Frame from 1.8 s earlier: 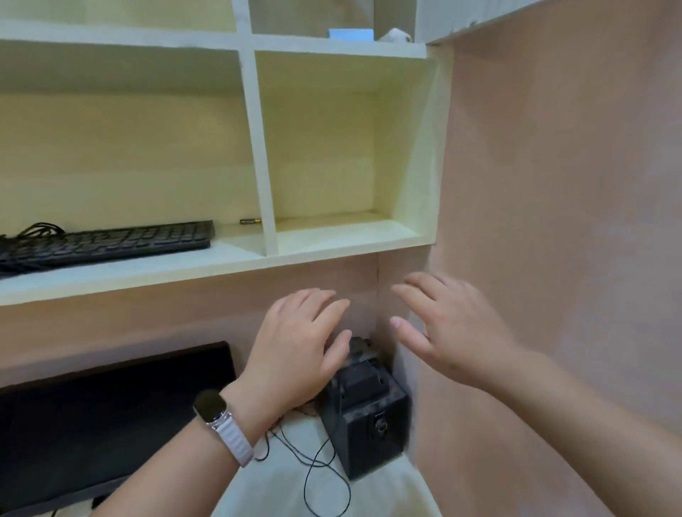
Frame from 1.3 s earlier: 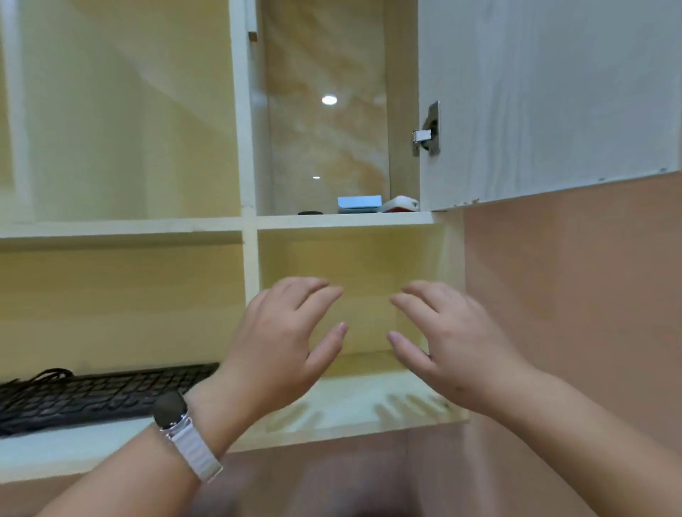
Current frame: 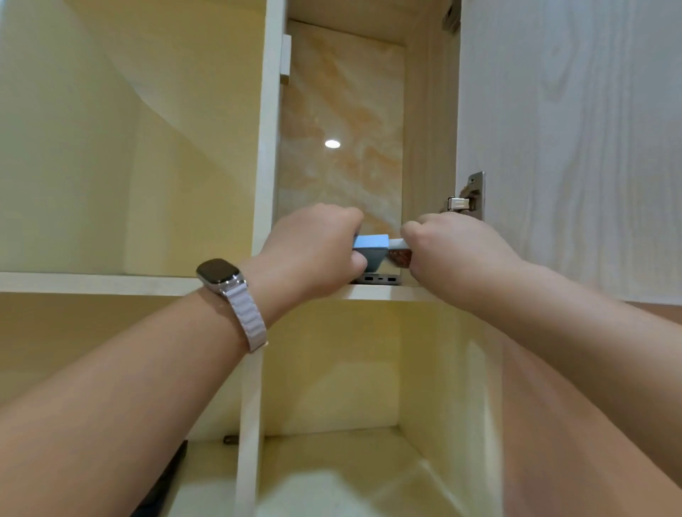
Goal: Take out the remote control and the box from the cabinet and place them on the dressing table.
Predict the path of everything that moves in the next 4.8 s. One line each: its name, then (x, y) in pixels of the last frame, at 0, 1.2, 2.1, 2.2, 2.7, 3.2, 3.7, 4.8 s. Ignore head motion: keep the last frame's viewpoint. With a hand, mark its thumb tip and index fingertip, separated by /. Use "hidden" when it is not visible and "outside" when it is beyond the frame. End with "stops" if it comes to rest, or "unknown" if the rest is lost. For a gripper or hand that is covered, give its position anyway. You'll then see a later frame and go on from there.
light blue box: (371, 249) (344, 333) outside outside outside hidden hidden hidden
white and red remote control: (399, 249) (466, 354) outside outside hidden hidden hidden hidden
left hand: (357, 246)/(347, 241) (333, 404)/(312, 402) outside outside unknown
right hand: (422, 246)/(423, 250) (453, 388)/(460, 388) outside outside unknown

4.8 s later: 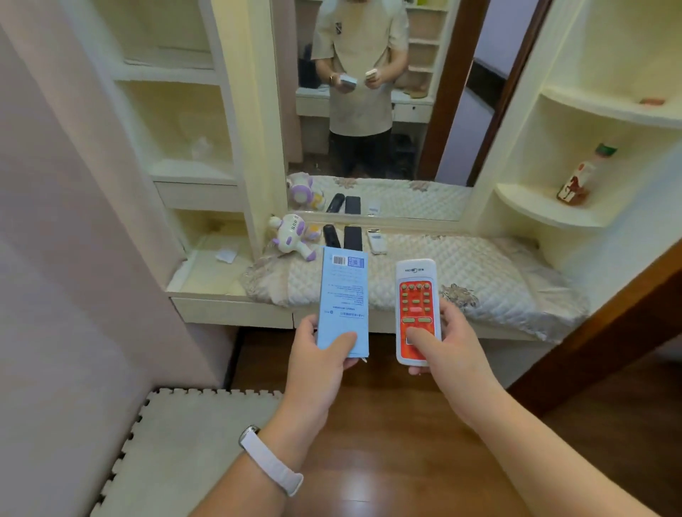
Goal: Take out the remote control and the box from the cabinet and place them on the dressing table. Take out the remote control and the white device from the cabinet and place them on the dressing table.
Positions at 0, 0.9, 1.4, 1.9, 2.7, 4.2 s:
light blue box: (344, 302) (442, 222) (421, 215) (404, 229) (401, 231) hidden
white and red remote control: (418, 311) (487, 226) (458, 228) (431, 233) (420, 238) hidden
left hand: (351, 332)/(335, 317) (446, 240)/(436, 233) (425, 229)/(417, 224) (404, 235)/(398, 235) (400, 238)/(393, 234) (340, 315)/(309, 307)
right hand: (406, 324)/(416, 302) (480, 235)/(486, 224) (455, 233)/(457, 227) (428, 237)/(431, 235) (425, 238)/(428, 240) (357, 296)/(325, 285)

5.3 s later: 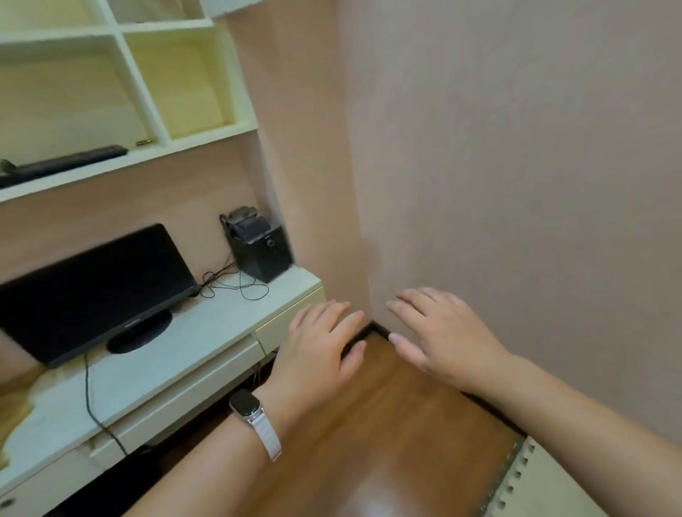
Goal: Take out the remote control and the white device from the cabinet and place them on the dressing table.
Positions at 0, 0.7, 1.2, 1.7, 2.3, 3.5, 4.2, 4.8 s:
black remote control with colored buttons: hidden hidden hidden hidden hidden (138, 28) outside outside
left hand: (360, 344)/(356, 317) (244, 279)/(240, 265) (191, 243)/(188, 231) (188, 199)/(184, 189) (190, 114)/(183, 104) (156, 28)/(139, 28) (139, 9)/(136, 7) outside
right hand: (393, 337)/(396, 311) (280, 269)/(280, 256) (215, 227)/(220, 218) (213, 187)/(216, 179) (214, 102)/(212, 94) (185, 45)/(183, 24) (185, 46)/(182, 27) (152, 6)/outside

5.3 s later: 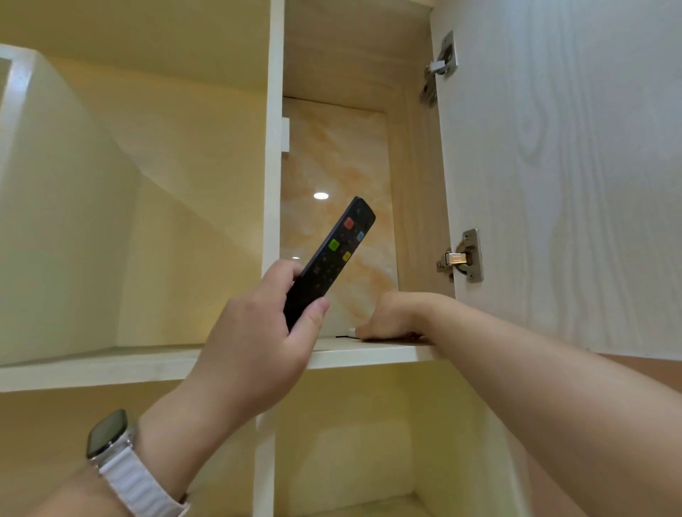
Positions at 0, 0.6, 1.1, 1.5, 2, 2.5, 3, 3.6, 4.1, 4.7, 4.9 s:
black remote control with colored buttons: (327, 262) (324, 261) (362, 305) (401, 477) outside hidden hidden hidden hidden hidden hidden
white power bank: (354, 333) (378, 315) (420, 305) (493, 465) outside hidden hidden hidden hidden hidden hidden
left hand: (324, 302)/(316, 299) (322, 300)/(314, 294) (368, 351)/(357, 352) outside outside outside unknown
right hand: (355, 332)/(381, 335) (388, 319)/(396, 315) (447, 342)/(450, 344) outside outside unknown

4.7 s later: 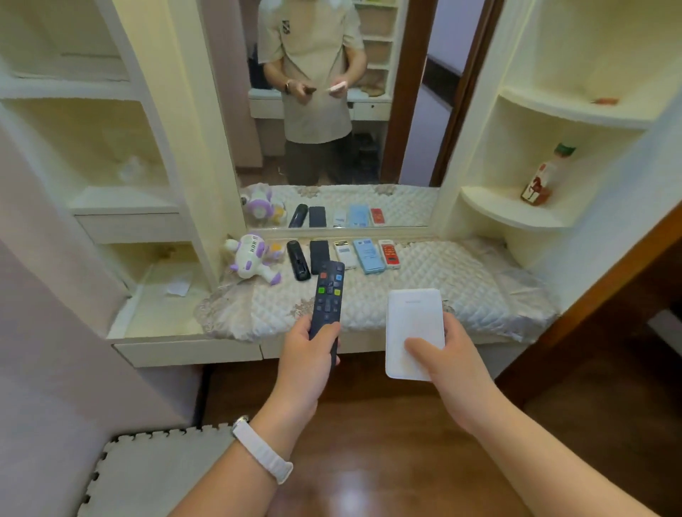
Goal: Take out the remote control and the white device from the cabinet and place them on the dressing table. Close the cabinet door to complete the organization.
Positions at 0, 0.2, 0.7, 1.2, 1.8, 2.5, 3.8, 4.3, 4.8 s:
black remote control with colored buttons: (327, 304) (370, 281) (441, 228) (443, 219) (413, 233) (416, 240) (462, 216) hidden hidden
white power bank: (415, 333) (450, 307) (496, 245) (484, 225) (444, 233) (434, 244) (478, 215) hidden hidden
left hand: (335, 321)/(338, 320) (373, 296)/(377, 300) (432, 243)/(437, 245) (432, 237)/(436, 239) (413, 247)/(413, 247) (418, 255)/(414, 254) (404, 276)/(384, 267) outside unknown
right hand: (406, 339)/(412, 310) (441, 314)/(447, 293) (484, 257)/(489, 244) (471, 240)/(473, 229) (443, 241)/(445, 238) (434, 253)/(438, 251) (412, 261)/(390, 256) (349, 514)/(295, 499) unknown

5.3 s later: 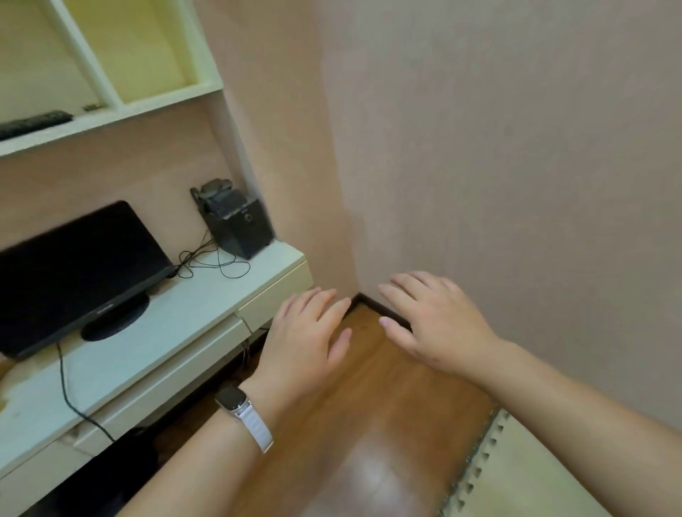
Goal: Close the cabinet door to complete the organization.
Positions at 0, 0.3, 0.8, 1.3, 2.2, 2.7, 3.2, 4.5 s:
left hand: (344, 331)/(342, 304) (306, 279)/(300, 257) (244, 231)/(239, 217) (215, 195)/(213, 182) (191, 83)/(181, 72) (135, 9)/outside (98, 17)/outside (102, 17)/outside
right hand: (385, 319)/(389, 291) (349, 261)/(348, 241) (276, 219)/(277, 207) (237, 182)/(245, 173) (226, 67)/(222, 56) outside outside outside

